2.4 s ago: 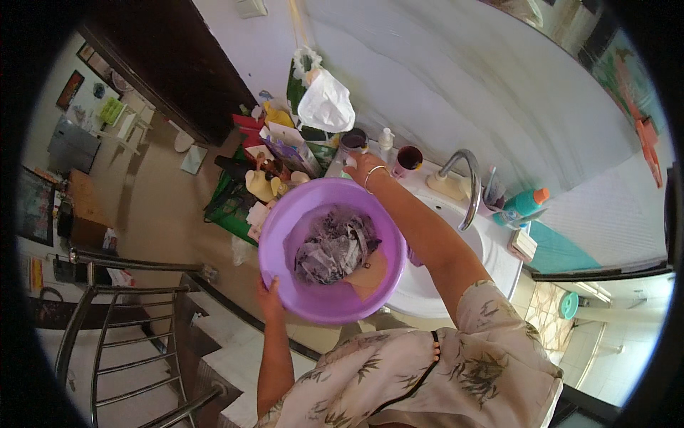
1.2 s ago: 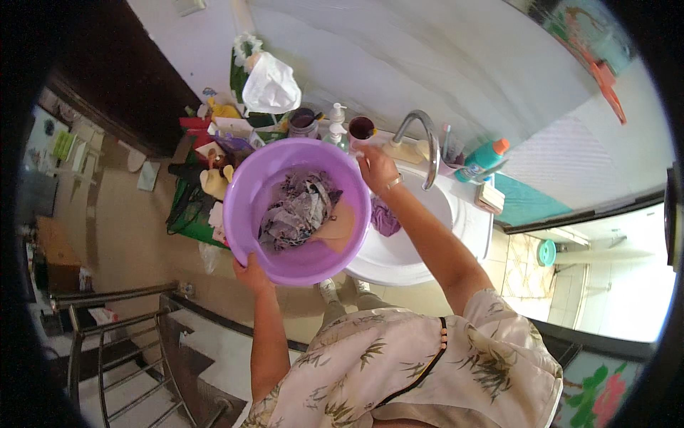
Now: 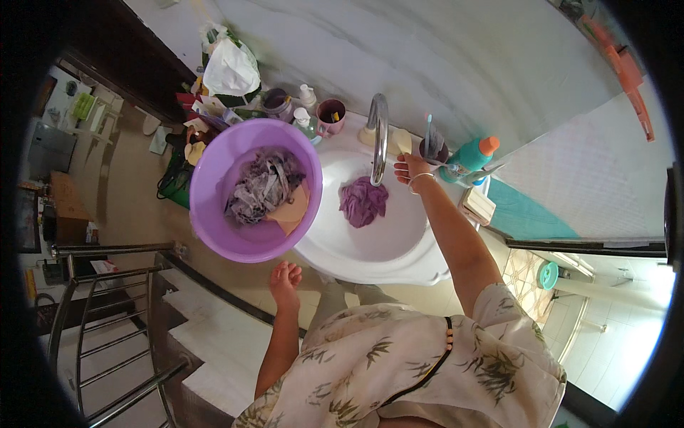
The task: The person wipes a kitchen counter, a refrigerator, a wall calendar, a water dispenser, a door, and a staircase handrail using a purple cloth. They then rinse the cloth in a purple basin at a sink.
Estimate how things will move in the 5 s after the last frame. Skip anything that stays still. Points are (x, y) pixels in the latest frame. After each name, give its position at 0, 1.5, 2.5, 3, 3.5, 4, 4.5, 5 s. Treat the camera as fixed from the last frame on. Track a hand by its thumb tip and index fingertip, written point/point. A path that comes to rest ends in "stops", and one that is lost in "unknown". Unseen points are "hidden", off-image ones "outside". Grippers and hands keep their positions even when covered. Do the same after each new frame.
left hand: (284, 264)/(285, 263) (271, 230)/(273, 226) (283, 237)/(285, 233) (291, 231)/(293, 227) (293, 221)/(302, 225) (247, 238)/(254, 237) (262, 235)/(269, 235) (268, 238)/(273, 237)
right hand: (404, 153)/(398, 159) (401, 149)/(398, 157) (402, 148)/(398, 156) (402, 149)/(397, 158) (411, 181)/(408, 184) (410, 146)/(402, 157) (385, 221)/(386, 224) (367, 258)/(371, 253)

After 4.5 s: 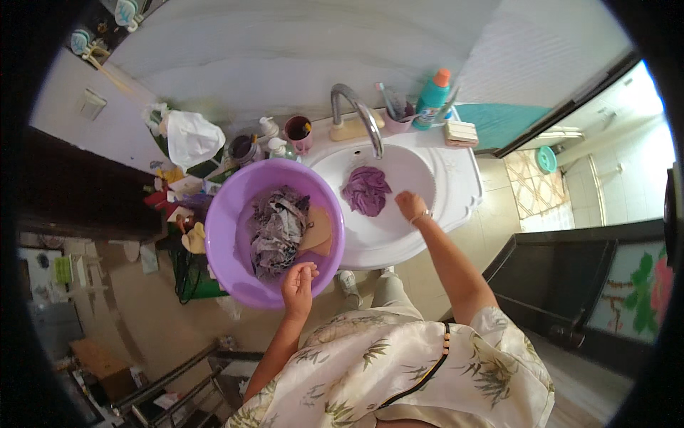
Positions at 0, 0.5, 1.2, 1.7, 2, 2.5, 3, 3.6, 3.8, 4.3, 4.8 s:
left hand: (306, 268)/(312, 265) (314, 266)/(318, 262) (254, 324)/(258, 316) (223, 335)/(244, 316) (257, 314)/(257, 309) (258, 304)/(259, 305) (318, 272)/(320, 269) (341, 257)/(339, 250) (342, 264)/(344, 261) (337, 271)/(337, 267) (324, 271)/(324, 269)
right hand: (396, 195)/(398, 198) (401, 235)/(401, 230) (400, 239)/(399, 229) (402, 238)/(401, 228) (402, 236)/(402, 227) (401, 236)/(401, 227) (389, 232)/(392, 232) (376, 254)/(372, 229) (386, 255)/(382, 233) (374, 256)/(370, 244) (376, 251)/(376, 220)

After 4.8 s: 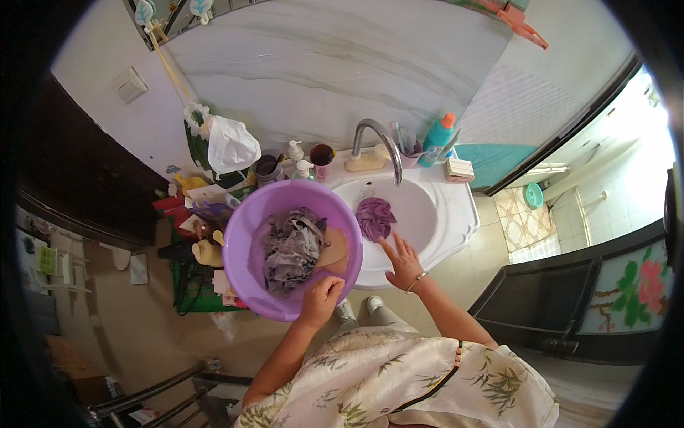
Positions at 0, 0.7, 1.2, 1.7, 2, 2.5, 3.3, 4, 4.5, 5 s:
green tissue pack with white tissue: (226, 144) (226, 144) (226, 144) (226, 144) (226, 144) (226, 144) (209, 138) (218, 143) stops
left hand: (342, 285)/(341, 283) (377, 278)/(372, 278) (383, 280)/(380, 278) (386, 269)/(384, 266) (367, 264)/(360, 259) (299, 258)/(295, 259) (217, 159)/(229, 147) (209, 156)/(225, 144) (194, 158)/(218, 142) (241, 160)/(238, 154)
right hand: (386, 270)/(386, 242) (418, 241)/(415, 231) (429, 204)/(404, 214) (454, 175)/(414, 188) (434, 185)/(397, 200) (376, 198)/(349, 212) (218, 148)/(218, 129) (250, 135)/(222, 143) (234, 175)/(231, 162) (243, 172)/(249, 171)

